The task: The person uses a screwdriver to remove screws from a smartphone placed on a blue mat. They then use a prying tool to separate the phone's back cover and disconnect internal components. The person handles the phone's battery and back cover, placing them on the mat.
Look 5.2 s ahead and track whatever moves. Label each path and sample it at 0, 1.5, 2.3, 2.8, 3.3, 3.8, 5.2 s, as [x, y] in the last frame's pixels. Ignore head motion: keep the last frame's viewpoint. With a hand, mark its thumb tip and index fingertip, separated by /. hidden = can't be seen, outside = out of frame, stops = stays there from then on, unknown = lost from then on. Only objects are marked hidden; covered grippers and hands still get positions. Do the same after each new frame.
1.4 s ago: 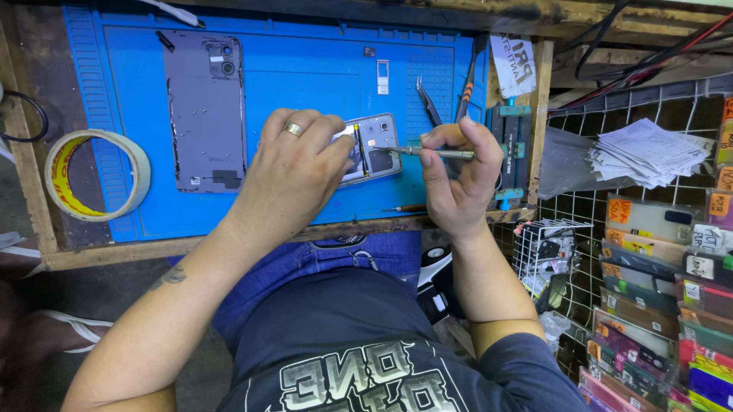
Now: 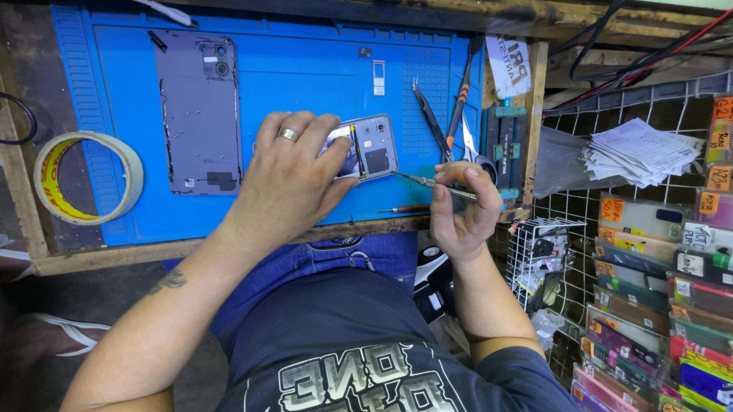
silver precision screwdriver: [441, 187] [431, 181] [411, 179] [402, 176] [402, 177] [396, 173] [405, 169]
opened smartphone with exposed battery: [344, 152] [340, 154] [338, 153] [337, 155] [333, 154] [330, 155] [320, 154]
left hand: [351, 186]/[342, 144] [349, 184]/[339, 142] [348, 185]/[340, 141] [349, 187]/[341, 143] [346, 185]/[334, 143] [343, 184]/[332, 141] [238, 140]/[233, 145]
right hand: [437, 187]/[471, 172] [418, 181]/[431, 161] [423, 196]/[421, 182] [409, 183]/[440, 183] [406, 202]/[414, 178] [407, 189]/[412, 173] [408, 180]/[422, 169]

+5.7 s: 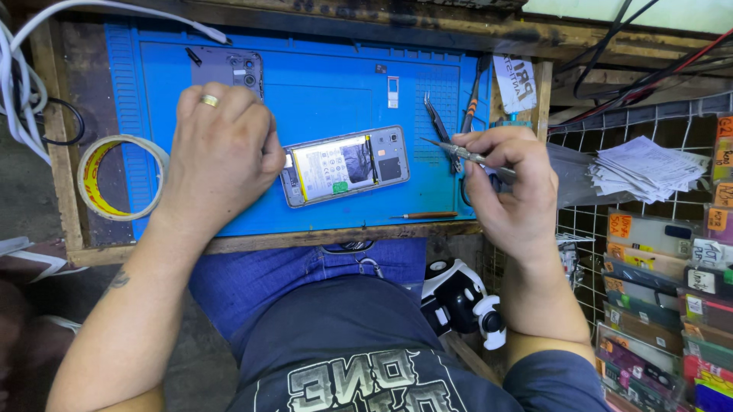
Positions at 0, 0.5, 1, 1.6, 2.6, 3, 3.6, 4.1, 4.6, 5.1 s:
silver precision screwdriver: [470, 157] [474, 158] [471, 159] [471, 158] [472, 171] [476, 171] [472, 181] [478, 172] [473, 166] [477, 174]
left hand: [272, 134]/[263, 134] [381, 154]/[375, 159] [386, 145]/[393, 154] [393, 149]/[394, 158] [396, 149]/[403, 159] [401, 148]/[405, 161] [396, 145]/[406, 155] [404, 148]/[409, 155] [404, 154]/[400, 162] [398, 153]/[407, 161]
right hand: [466, 160]/[491, 158] [466, 163]/[520, 152] [463, 165]/[520, 154] [465, 163]/[518, 153] [463, 175]/[515, 159] [465, 176]/[524, 157] [462, 187]/[521, 182] [465, 177]/[522, 164] [460, 174]/[510, 156] [462, 181]/[518, 166]

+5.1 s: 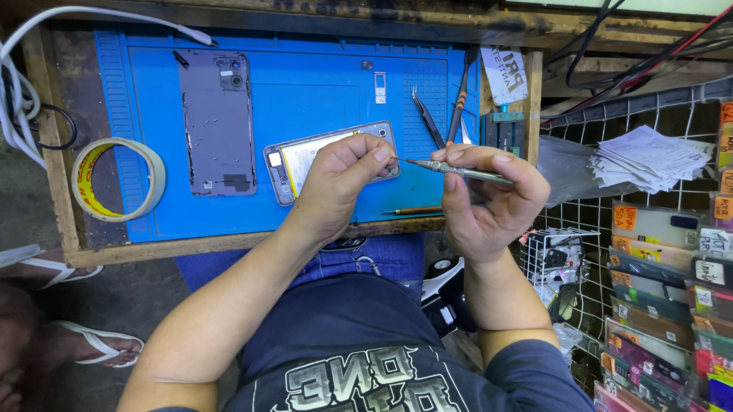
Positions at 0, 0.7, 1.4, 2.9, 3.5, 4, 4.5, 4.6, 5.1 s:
silver precision screwdriver: [460, 171] [469, 158] [444, 160] [436, 163] stops
left hand: [383, 153]/[393, 160] [398, 165]/[394, 164] [390, 175]/[399, 163] [367, 180]/[371, 148] stops
right hand: [447, 178]/[500, 161] [458, 162]/[506, 137] [429, 164]/[458, 134] [420, 165]/[442, 143] stops

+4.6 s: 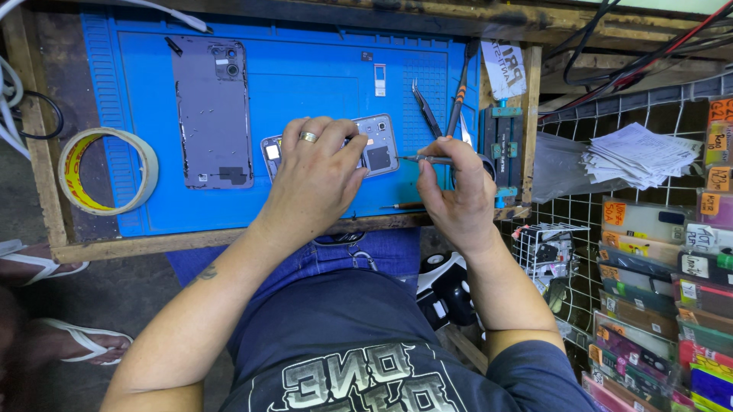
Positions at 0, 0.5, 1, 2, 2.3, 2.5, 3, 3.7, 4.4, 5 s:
silver precision screwdriver: [434, 159] [434, 159] [431, 159] [415, 167] [416, 165] [416, 166] [416, 166] [418, 167] [414, 167] [402, 163]
left hand: [364, 175]/[366, 140] [364, 175]/[364, 141] [363, 176]/[363, 138] [342, 187]/[337, 141] stops
right hand: [422, 161]/[443, 140] [422, 161]/[442, 140] [417, 161]/[433, 142] [413, 171]/[416, 160] [416, 170]/[418, 159] [415, 169]/[419, 158] [415, 171]/[419, 159] [417, 172]/[422, 159] [415, 173]/[420, 165] [410, 171]/[410, 160]

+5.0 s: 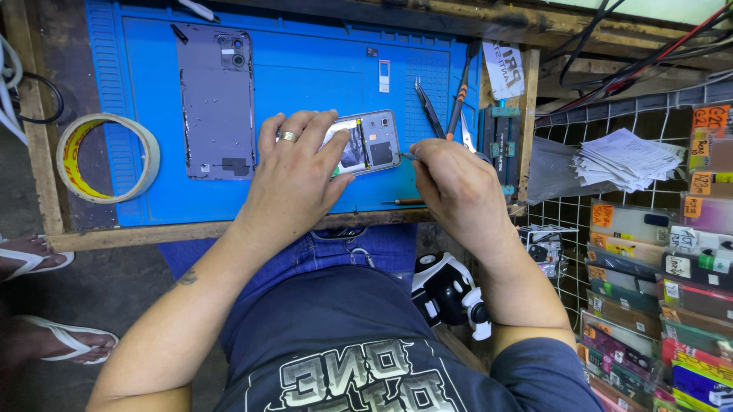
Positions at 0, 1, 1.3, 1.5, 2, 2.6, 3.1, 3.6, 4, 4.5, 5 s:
silver precision screwdriver: [410, 156] [410, 152] [421, 147] [419, 148] [421, 148] [420, 151] [420, 152] [433, 218] [446, 291] [417, 136] [404, 125]
left hand: [348, 182]/[343, 135] [348, 180]/[343, 132] [347, 179]/[342, 133] [347, 181]/[341, 133] [346, 182]/[340, 134] [324, 188]/[318, 131] [322, 194]/[317, 130] [345, 181]/[345, 118] [321, 187]/[309, 107] [300, 191]/[283, 114] [159, 103]/[158, 89]
right hand: [417, 165]/[419, 153] [406, 150]/[433, 151] [419, 164]/[430, 140] [411, 158]/[427, 141] [420, 158]/[435, 143] [410, 153]/[447, 154] [418, 160]/[433, 150] [449, 281]/[453, 266] [418, 409]/[383, 381] [408, 147]/[439, 123] [401, 134]/[424, 112]

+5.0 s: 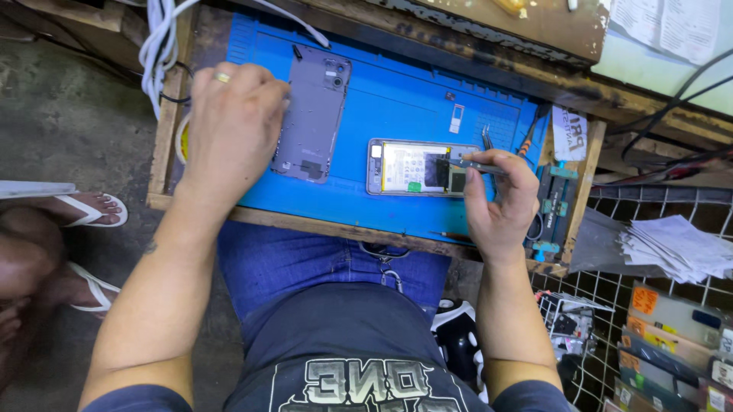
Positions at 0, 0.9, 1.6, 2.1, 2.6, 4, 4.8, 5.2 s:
silver precision screwdriver: [476, 166] [508, 163] [456, 156] [448, 160] [444, 161] [445, 149] [415, 135] [394, 137]
left hand: [282, 107]/[284, 96] [304, 117]/[291, 121] [382, 163]/[378, 158] [387, 173]/[380, 167] [386, 172]/[382, 166] [390, 157]/[387, 155] [367, 153]/[387, 138] [373, 168]/[376, 142]
right hand: [470, 174]/[499, 158] [501, 168]/[543, 156] [450, 164]/[494, 144] [440, 166]/[487, 137] [434, 167]/[481, 137] [434, 158]/[476, 124] [406, 142]/[424, 114] [395, 137]/[420, 136]

